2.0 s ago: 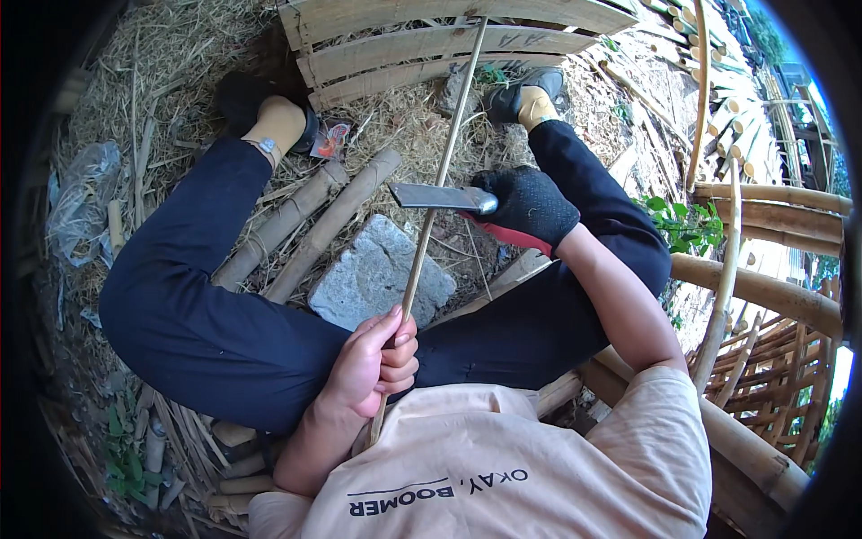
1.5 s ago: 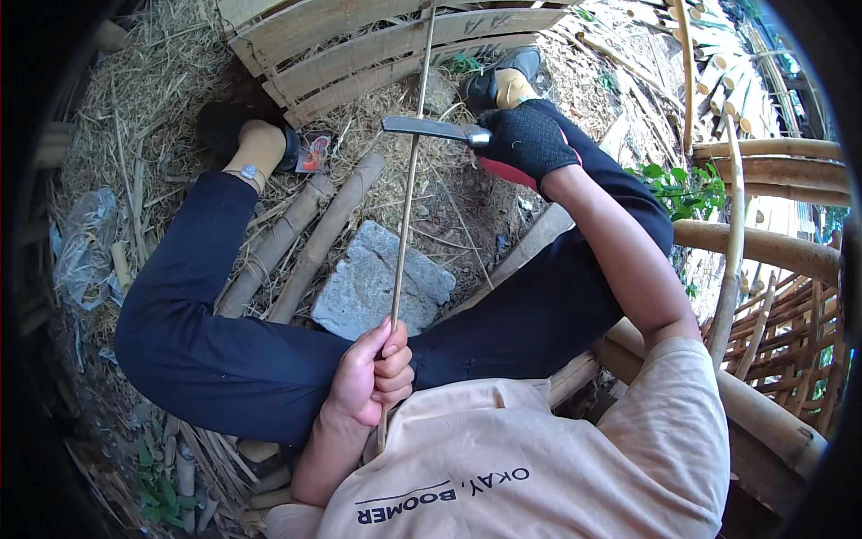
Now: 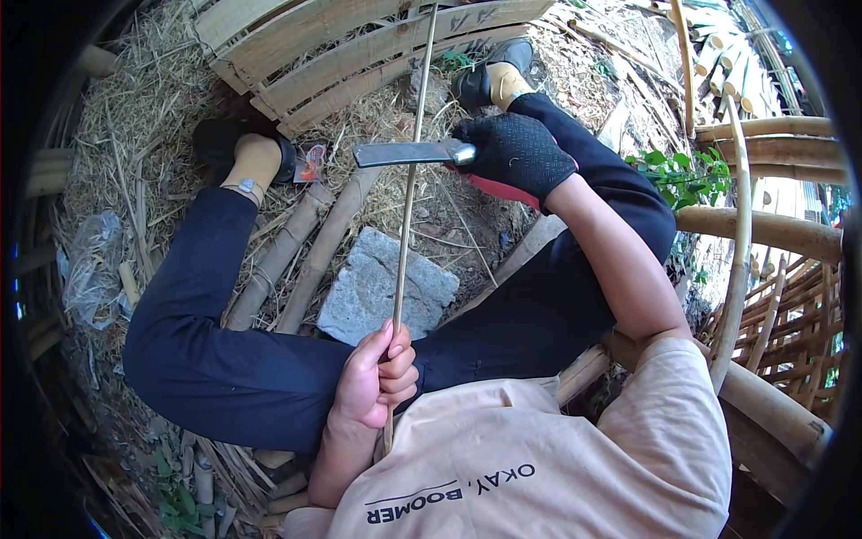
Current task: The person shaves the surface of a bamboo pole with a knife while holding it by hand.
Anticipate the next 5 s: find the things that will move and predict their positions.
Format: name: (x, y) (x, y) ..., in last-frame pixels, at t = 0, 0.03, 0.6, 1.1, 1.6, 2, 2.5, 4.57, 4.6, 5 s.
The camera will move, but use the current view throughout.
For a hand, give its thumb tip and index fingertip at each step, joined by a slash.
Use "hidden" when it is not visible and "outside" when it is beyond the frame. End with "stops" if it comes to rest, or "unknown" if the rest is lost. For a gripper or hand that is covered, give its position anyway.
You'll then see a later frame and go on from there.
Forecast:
broad-bladed knife: (436, 152) (437, 154) (461, 119) (439, 238) (474, 130) (446, 250) (477, 153) (466, 135) (466, 134) (431, 261)
left hand: (384, 320)/(390, 352) (385, 319)/(390, 352) (379, 312)/(398, 349) (392, 313)/(408, 348) stops
right hand: (457, 160)/(466, 148) (459, 162)/(467, 152) (476, 135)/(485, 129) (462, 239)/(467, 223) (498, 145)/(503, 139) (467, 252)/(469, 234) (490, 169)/(499, 163) (488, 144)/(499, 138) (485, 151)/(496, 145) (460, 259)/(457, 243)

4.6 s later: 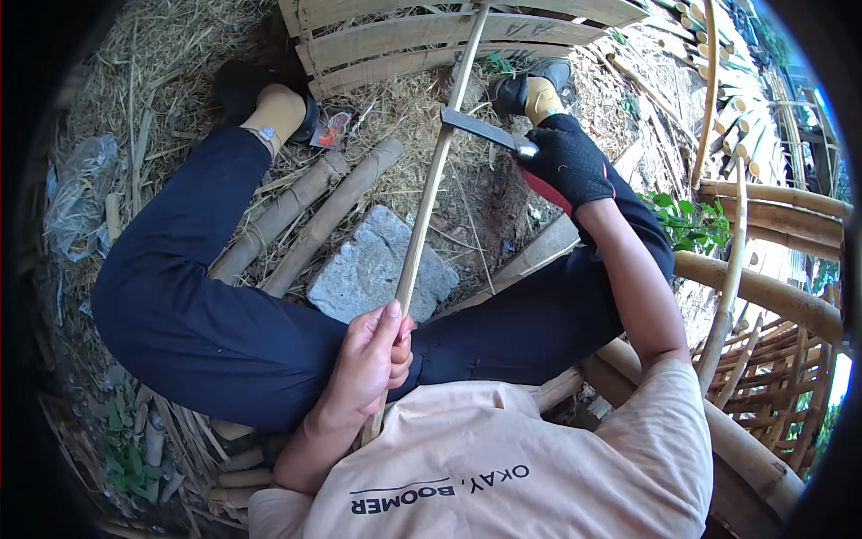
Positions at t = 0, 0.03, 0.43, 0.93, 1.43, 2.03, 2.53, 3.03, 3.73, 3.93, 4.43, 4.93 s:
broad-bladed knife: (501, 137) (502, 136) (443, 252) (463, 193) (444, 242) (501, 128) (451, 222) (504, 146) (449, 222) (492, 130) (471, 196) (451, 219)
right hand: (521, 151)/(531, 148) (517, 157)/(527, 153) (474, 255)/(472, 240) (491, 196)/(494, 186) (468, 245)/(474, 226) (514, 154)/(527, 153) (471, 231)/(474, 212) (507, 169)/(518, 165) (475, 216)/(479, 205) (507, 157)/(515, 152) (486, 214)/(495, 195) (479, 213)/(482, 201)

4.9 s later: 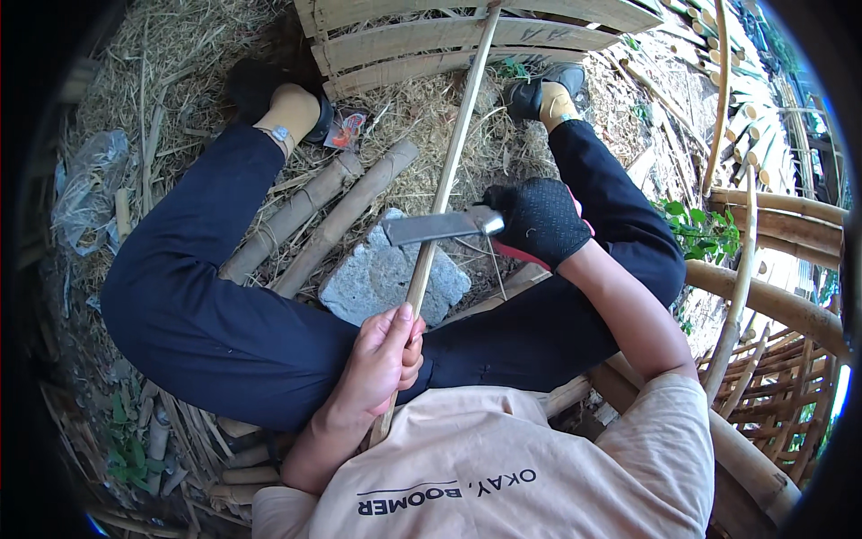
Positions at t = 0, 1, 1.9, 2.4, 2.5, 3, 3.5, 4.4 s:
thin bamboo strip: (438, 210) (438, 230) (436, 223) (432, 224) (433, 224) (435, 221) stops
broad-bladed knife: (463, 224) (468, 211) (514, 133) (471, 194) (479, 172) (517, 127) (471, 188) (455, 258)
right hand: (492, 219)/(495, 207) (504, 213)/(505, 202) (528, 155)/(539, 147) (505, 197)/(508, 190) (514, 182)/(514, 177) (547, 142)/(552, 135) (511, 182)/(512, 171) (482, 273)/(494, 250)

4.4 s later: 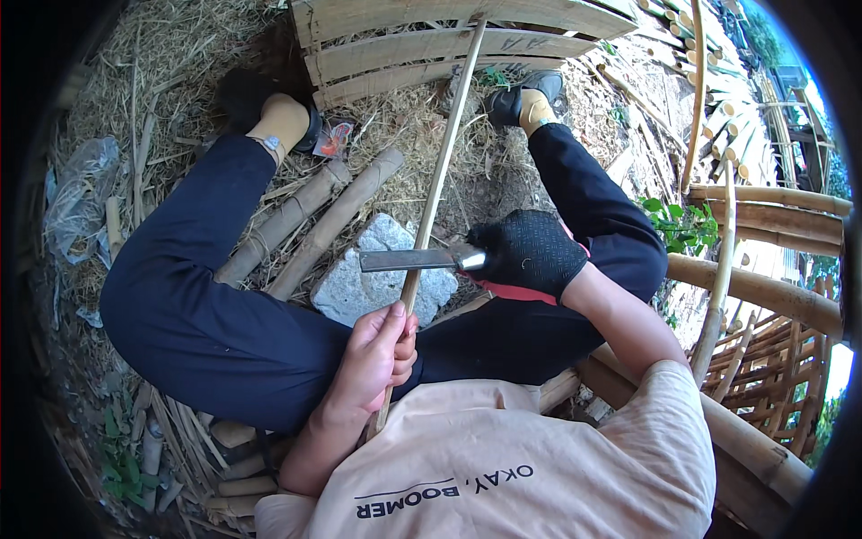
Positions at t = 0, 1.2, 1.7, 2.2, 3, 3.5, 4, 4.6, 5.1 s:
broad-bladed knife: (444, 259) (450, 258) (455, 223) (478, 183) (495, 137) (437, 246) (487, 135) (442, 234) (502, 134)
right hand: (471, 271)/(481, 249) (479, 264)/(483, 250) (494, 218)/(493, 206) (502, 198)/(506, 182) (514, 157)/(522, 151) (476, 249)/(474, 237) (518, 159)/(518, 154) (476, 238)/(478, 226) (520, 153)/(526, 149)

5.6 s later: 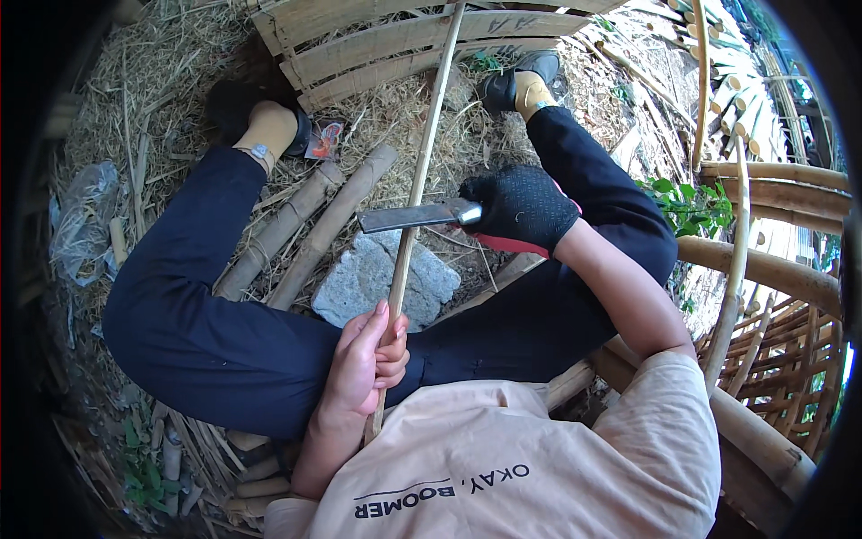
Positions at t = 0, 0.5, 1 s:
thin bamboo strip: (412, 205) (408, 214) (404, 223)
broad-bladed knife: (440, 213) (494, 106) (439, 201)
right hand: (469, 219)/(476, 205) (515, 130)/(525, 126) (476, 210)/(476, 193)

